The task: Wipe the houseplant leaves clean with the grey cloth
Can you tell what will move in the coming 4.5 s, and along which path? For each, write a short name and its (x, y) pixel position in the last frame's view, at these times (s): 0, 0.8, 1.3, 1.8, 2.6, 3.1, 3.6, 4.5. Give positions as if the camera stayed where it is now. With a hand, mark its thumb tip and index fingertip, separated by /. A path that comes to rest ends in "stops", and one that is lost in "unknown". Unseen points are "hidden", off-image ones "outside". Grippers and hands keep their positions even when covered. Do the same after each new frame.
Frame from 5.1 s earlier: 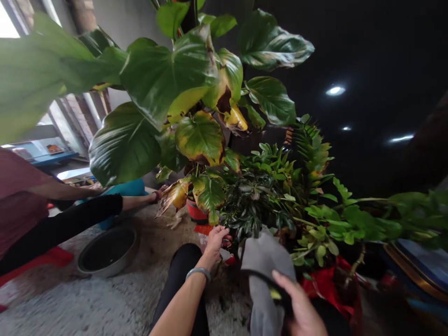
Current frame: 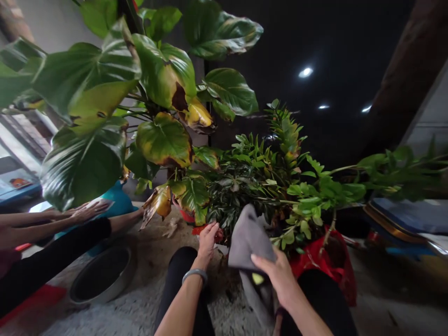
grey cloth with black trim: (252, 254) (265, 220) (231, 221) (233, 208) (263, 297) (263, 295) (273, 278) (273, 239)
right hand: (254, 251)/(255, 244) (263, 230)/(268, 225) (239, 230)/(241, 221) (239, 219)/(244, 212) (270, 306)/(269, 298) (271, 306)/(268, 299) (274, 294)/(274, 281) unknown

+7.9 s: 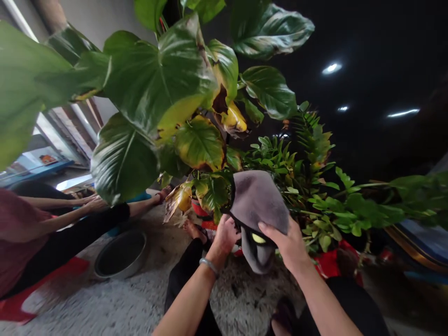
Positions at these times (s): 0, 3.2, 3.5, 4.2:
grey cloth with black trim: (258, 213) (279, 233) (261, 237) (297, 269)
right hand: (258, 227)/(260, 214) (287, 240)/(280, 227) (262, 242)/(262, 234) (311, 255)/(301, 248)

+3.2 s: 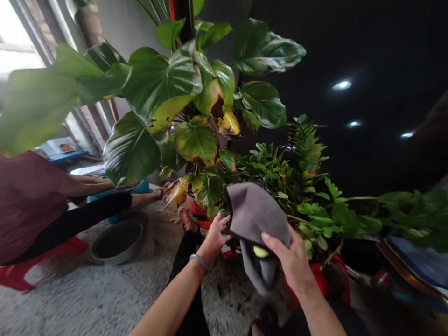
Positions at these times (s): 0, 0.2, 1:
grey cloth with black trim: (257, 227) (244, 233) (271, 264)
right hand: (261, 233)/(259, 223) (244, 237)/(247, 231) (285, 251)/(279, 247)

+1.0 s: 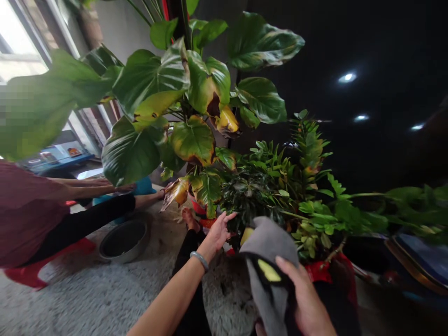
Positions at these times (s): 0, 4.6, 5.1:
grey cloth with black trim: (271, 263) (246, 212) (254, 200)
right hand: (284, 251)/(279, 246) (249, 221)/(250, 213) (258, 211)/(258, 204)

